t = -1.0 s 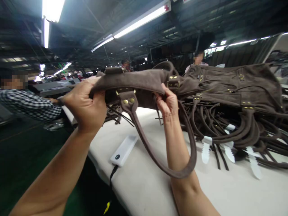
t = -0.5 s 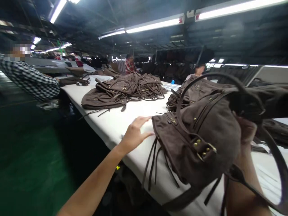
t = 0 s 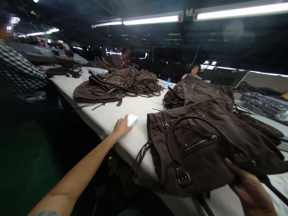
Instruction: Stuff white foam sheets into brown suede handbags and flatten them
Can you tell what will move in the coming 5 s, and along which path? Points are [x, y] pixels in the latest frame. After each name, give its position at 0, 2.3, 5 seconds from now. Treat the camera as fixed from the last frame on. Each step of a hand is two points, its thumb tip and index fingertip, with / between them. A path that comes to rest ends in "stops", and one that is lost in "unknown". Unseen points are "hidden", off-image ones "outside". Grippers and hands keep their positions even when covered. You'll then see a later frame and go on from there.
brown suede handbag: [207, 147] [184, 125] [194, 134]
white power bank: [130, 121] [141, 120] [141, 120]
right hand: [224, 157]/[224, 150] [201, 167]/[196, 159] outside

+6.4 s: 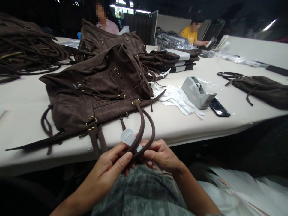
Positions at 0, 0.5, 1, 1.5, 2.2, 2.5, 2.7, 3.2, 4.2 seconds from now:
brown suede handbag: [97, 93] [100, 88] [102, 92] [102, 87] [106, 89] [108, 88] stops
white serrated plastic tie: [132, 140] [126, 133] [130, 133] [129, 139] [132, 147] [130, 149] [132, 150] stops
left hand: [133, 154]/[139, 146] [132, 135]/[134, 127] [133, 135]/[134, 131] [126, 135]/[128, 134] [130, 147]/[136, 143] [129, 149]/[137, 147] [132, 149]/[139, 148] [138, 151]/[135, 146] [137, 152]/[131, 155]
right hand: [145, 154]/[139, 156] [142, 139]/[148, 136] [139, 149]/[129, 145] [131, 142]/[130, 145] [131, 144]/[136, 147] [134, 145]/[130, 149] [135, 146]/[131, 149] [140, 145]/[133, 150] [140, 148]/[136, 152]

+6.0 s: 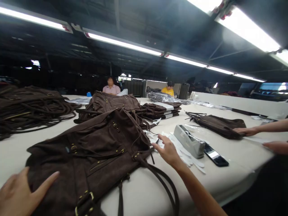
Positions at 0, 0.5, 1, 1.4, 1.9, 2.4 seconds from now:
brown suede handbag: hidden [94, 161] [99, 83] [111, 100] stops
white serrated plastic tie: hidden hidden [139, 155] [123, 129] stops
right hand: [155, 144]/[158, 136] [133, 134]/[131, 133] [139, 72]/[140, 75] [135, 125]/[133, 124] [152, 160]/[148, 162] [146, 169]/[145, 169]

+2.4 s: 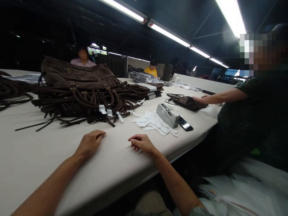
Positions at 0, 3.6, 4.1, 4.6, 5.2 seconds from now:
brown suede handbag: hidden hidden hidden [63, 120] [69, 124]
right hand: [129, 140]/[128, 141] [12, 181]/[20, 158] unknown

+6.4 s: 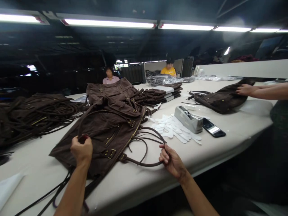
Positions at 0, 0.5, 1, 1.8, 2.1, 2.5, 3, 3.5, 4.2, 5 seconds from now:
brown suede handbag: [99, 135] [107, 134] [103, 134] [91, 140] [92, 141] [92, 141] [93, 138] [94, 138] [96, 136] [98, 136]
white serrated plastic tie: hidden hidden hidden [145, 174] [141, 180] [143, 182] [144, 182] [143, 183] [147, 179] [145, 182]
left hand: [88, 137]/[82, 135] [162, 163]/[157, 157] [155, 166]/[152, 161] [144, 157]/[143, 161] [142, 160]/[140, 170] [144, 161]/[141, 171] [144, 162]/[143, 168] [144, 162]/[141, 171] [145, 162]/[143, 164] [148, 167]/[145, 170]
right hand: [165, 145]/[160, 147] [160, 152]/[155, 161] [171, 131]/[169, 131] [146, 162]/[147, 165] [145, 169]/[140, 176] [144, 172]/[142, 177] [145, 171]/[144, 175] [145, 173]/[143, 175] [146, 169]/[146, 172] [148, 167]/[146, 172]

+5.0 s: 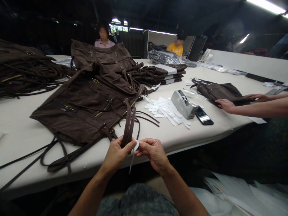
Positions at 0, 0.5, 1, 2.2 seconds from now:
brown suede handbag: [86, 105] [88, 103] [92, 102] [84, 105]
white serrated plastic tie: [134, 154] [132, 154] [133, 154] [135, 160]
left hand: [138, 141]/[135, 144] [139, 146]/[135, 148] [139, 147]/[135, 149] [126, 134]/[122, 136]
right hand: [138, 142]/[136, 145] [140, 147]/[136, 150] [139, 149]/[139, 151] [172, 107]/[166, 107]

